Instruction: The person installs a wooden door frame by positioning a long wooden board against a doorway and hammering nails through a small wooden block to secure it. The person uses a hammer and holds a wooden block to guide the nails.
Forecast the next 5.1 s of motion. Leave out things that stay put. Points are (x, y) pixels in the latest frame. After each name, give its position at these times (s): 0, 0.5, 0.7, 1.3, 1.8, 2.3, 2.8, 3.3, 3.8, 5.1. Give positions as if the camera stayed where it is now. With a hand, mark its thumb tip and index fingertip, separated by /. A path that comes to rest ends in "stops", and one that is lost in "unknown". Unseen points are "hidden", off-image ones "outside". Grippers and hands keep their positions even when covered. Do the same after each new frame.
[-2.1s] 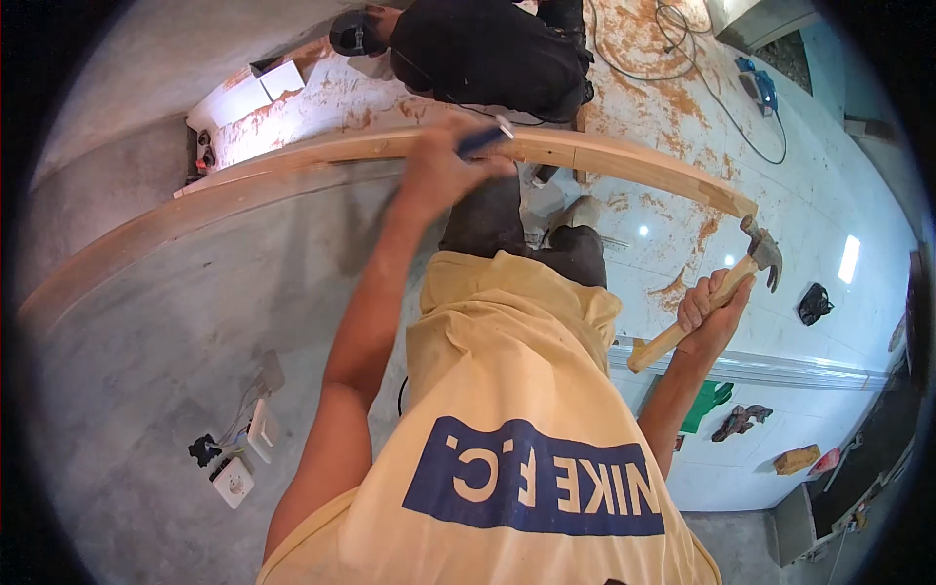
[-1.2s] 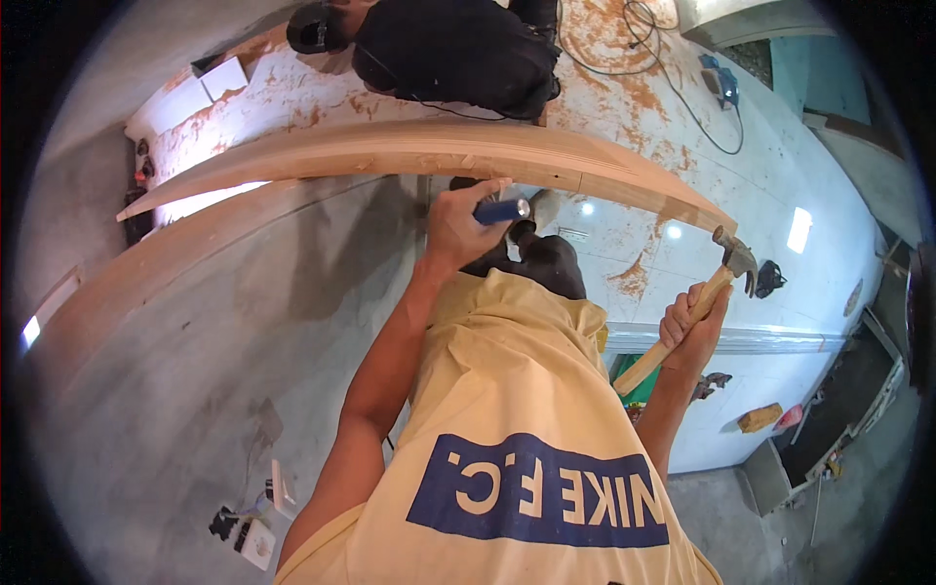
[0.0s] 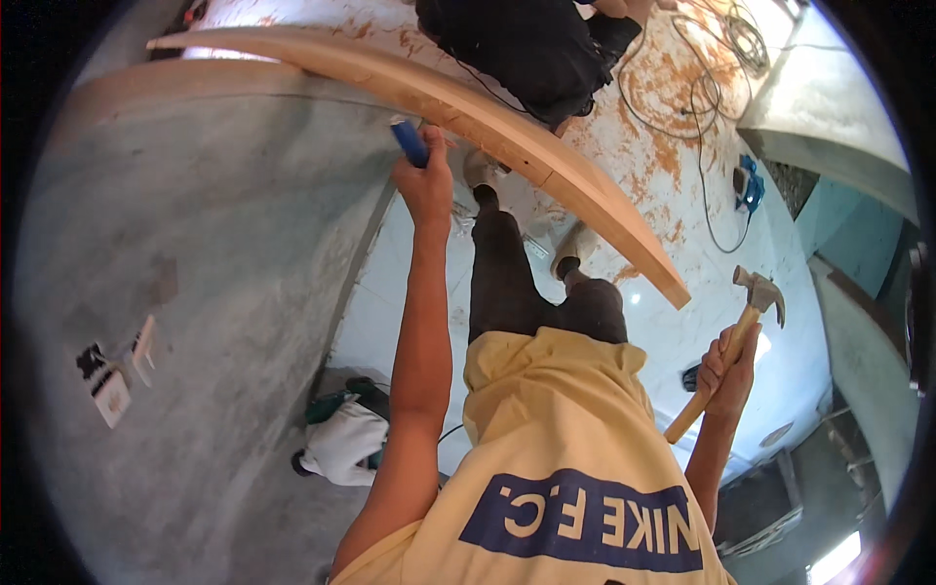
claw hammer with wooden handle: (736, 339) (726, 306) (722, 299) (724, 295) (727, 291) (742, 261) (743, 255) (735, 252) (731, 254) (785, 184)
chisel with blue handle: (423, 161) (468, 178) (473, 176) (427, 185) (572, 213) (575, 156) (565, 143) (563, 143) (571, 136) (553, 117)
left hand: (439, 127)/(443, 142) (495, 153)/(478, 131) (496, 165)/(496, 145) (456, 145)/(455, 174) (617, 168)/(577, 200) (608, 108)/(583, 152) (600, 96)/(573, 140) (594, 102)/(572, 138) (612, 119)/(585, 131) (582, 95)/(559, 85)
right hand: (759, 320)/(728, 341) (746, 279)/(717, 311) (740, 272)/(712, 305) unknown

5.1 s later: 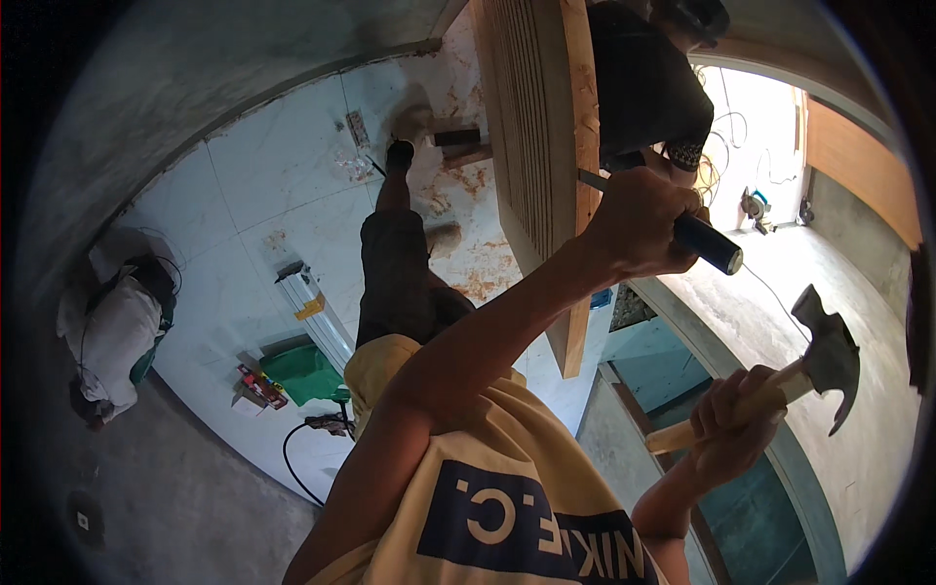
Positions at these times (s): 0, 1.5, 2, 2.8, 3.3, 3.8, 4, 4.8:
claw hammer with wooden handle: (769, 395) (617, 432) (629, 424) (796, 159) (776, 109) (769, 101) (783, 89) (768, 80)
chisel with blue handle: (661, 221) (504, 148) (587, 45) (602, 97) (607, 103) (605, 105) (603, 102) (607, 114)
left hand: (697, 240)/(695, 219) (564, 129)/(542, 127) (627, 8)/(612, 29) (645, 72)/(622, 87) (644, 79)/(628, 88) (640, 80)/(625, 88) (637, 77)/(621, 85) (641, 94)/(617, 95)
right hand: (777, 392)/(738, 369) (634, 428)/(610, 424) (652, 415)/(627, 410) (792, 100)/(757, 119) (753, 32)/(725, 41) (738, 30)/(715, 41) (749, 31)/(725, 33) (727, 30)/(702, 46)

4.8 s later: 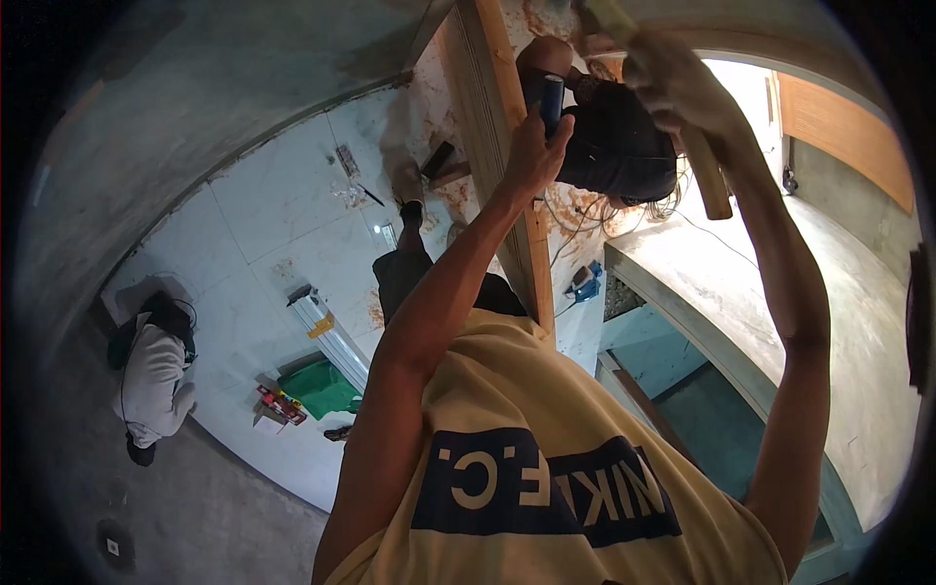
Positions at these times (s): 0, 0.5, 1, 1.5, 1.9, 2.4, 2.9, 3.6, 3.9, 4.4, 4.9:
claw hammer with wooden handle: (665, 85) (665, 91) (663, 84) (646, 94) (642, 115) (639, 135) (674, 166) (708, 283) (697, 304) (689, 326) (686, 331)
chisel with blue handle: (547, 137) (538, 139) (534, 137) (538, 145) (539, 157) (547, 167) (546, 182) (598, 301) (612, 310) (597, 281) (596, 281)
left hand: (571, 116)/(555, 118) (561, 115)/(549, 116) (556, 114)/(546, 119) (559, 123)/(549, 128) (562, 133)/(551, 134) (574, 145)/(559, 145) (577, 164)/(562, 178) (638, 321)/(608, 307) (647, 330)/(620, 317) (635, 284)/(603, 285) (633, 285)/(602, 285)
right hand: (621, 53)/(607, 70) (624, 54)/(620, 69) (626, 53)/(608, 61) (615, 67)/(603, 80) (606, 90)/(590, 101) (606, 100)/(589, 110) (652, 139)/(621, 139) (714, 269)/(692, 251) (703, 297)/(685, 279) (696, 316)/(678, 298) (693, 323)/(676, 303)

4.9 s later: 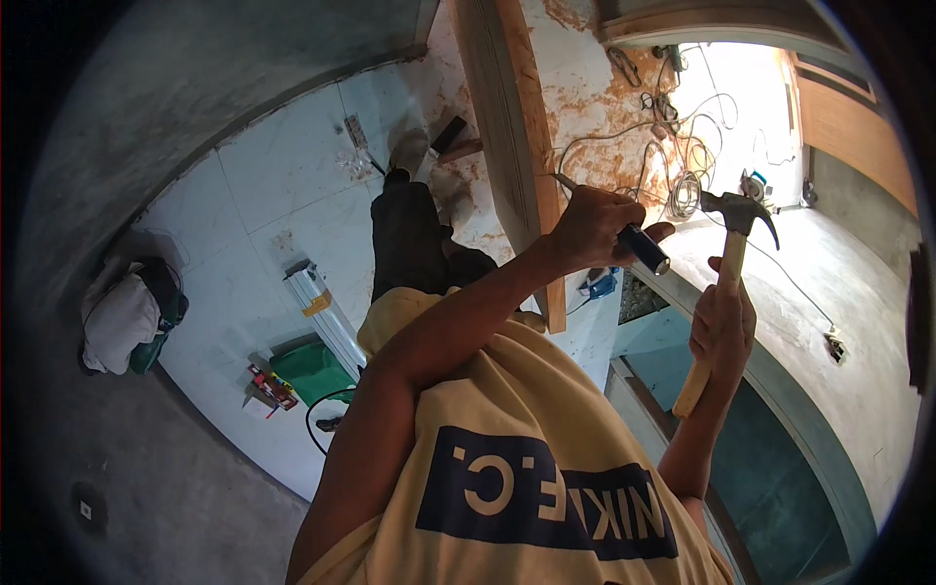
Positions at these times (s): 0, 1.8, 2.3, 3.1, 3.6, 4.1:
claw hammer with wooden handle: (725, 290) (718, 320) (711, 323) (710, 353) (722, 336) (709, 333)
chisel with blue handle: (616, 225) (609, 220) (608, 219) (608, 213) (593, 220) (602, 222)
left hand: (660, 231)/(622, 230) (650, 228)/(618, 226) (650, 228)/(615, 225) (648, 222)/(616, 221) (636, 213)/(601, 217) (643, 228)/(612, 227)
right hand: (735, 275)/(711, 259) (728, 324)/(701, 306) (719, 326)/(688, 310) (691, 352)/(673, 330) (730, 345)/(700, 321) (719, 341)/(687, 320)

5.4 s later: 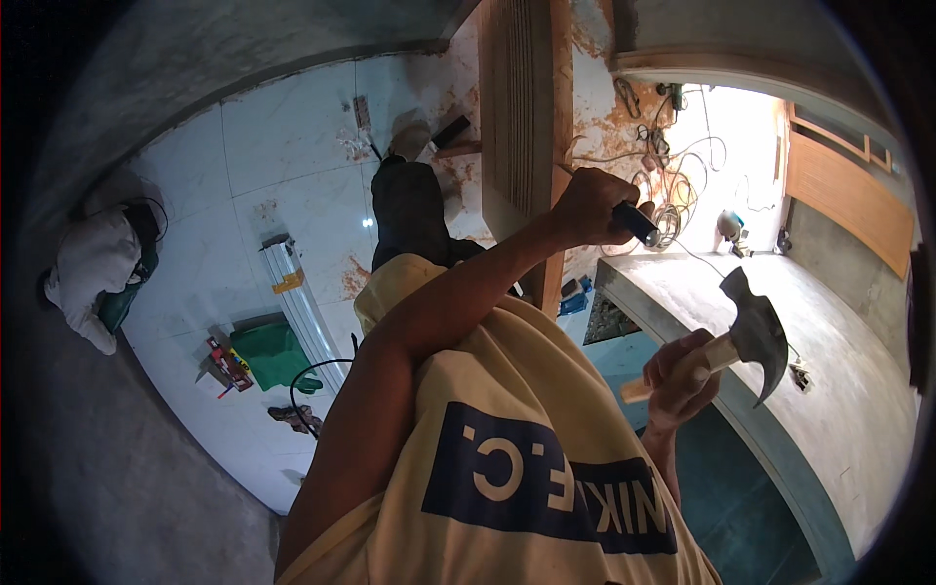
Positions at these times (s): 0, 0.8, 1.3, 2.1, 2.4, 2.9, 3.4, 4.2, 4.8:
claw hammer with wooden handle: (709, 357) (690, 293) (699, 147) (704, 53) (708, 49) (714, 48) (710, 47) (708, 43) (684, 58)
chisel with blue handle: (611, 206) (571, 51) (571, 60) (588, 71) (586, 72) (586, 76) (583, 81) (580, 83) (577, 86)
left hand: (645, 218)/(618, 213) (599, 14)/(580, 49) (604, 28)/(581, 67) (618, 52)/(601, 76) (616, 54)/(601, 76) (615, 56)/(602, 79) (611, 62)/(598, 83) (610, 63)/(594, 87) (602, 69)/(590, 93)
right hand: (690, 344)/(668, 329) (706, 291)/(673, 277) (709, 131)/(675, 131) (687, 24)/(668, 30) (688, 25)/(669, 34) (694, 26)/(680, 41) (676, 21)/(661, 34) (671, 16)/(651, 20) (656, 25)/(644, 36)

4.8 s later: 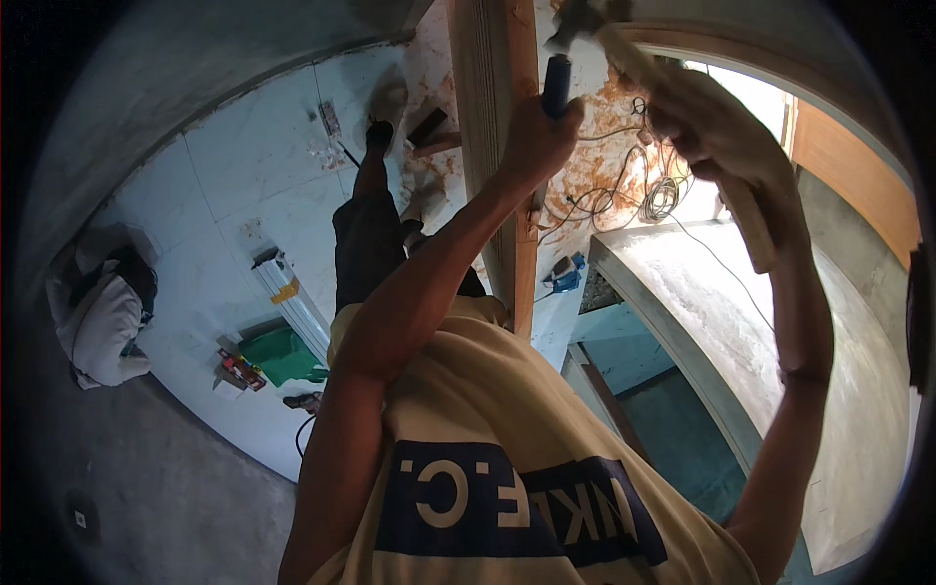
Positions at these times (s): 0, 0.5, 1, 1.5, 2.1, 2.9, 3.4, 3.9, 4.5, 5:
claw hammer with wooden handle: (687, 117) (676, 123) (674, 125) (680, 132) (645, 141) (656, 324) (552, 388) (557, 394) (622, 313) (619, 286)
chisel with blue handle: (550, 126) (539, 136) (532, 142) (527, 143) (519, 146) (466, 218) (475, 240) (446, 254) (426, 351) (394, 367)
left hand: (582, 103)/(566, 132) (568, 109)/(555, 140) (566, 114)/(551, 142) (560, 113)/(545, 145) (554, 117)/(536, 146) (513, 217)/(500, 183) (493, 238)/(511, 197) (475, 249)/(459, 242) (433, 342)/(426, 322) (387, 374)/(378, 332)
right hand: (656, 68)/(638, 74) (652, 76)/(630, 76) (628, 84)/(612, 90) (637, 81)/(609, 82) (611, 91)/(596, 98) (668, 313)/(653, 298) (563, 369)/(558, 370) (569, 380)/(561, 373) (627, 291)/(620, 297) (617, 264)/(608, 268)

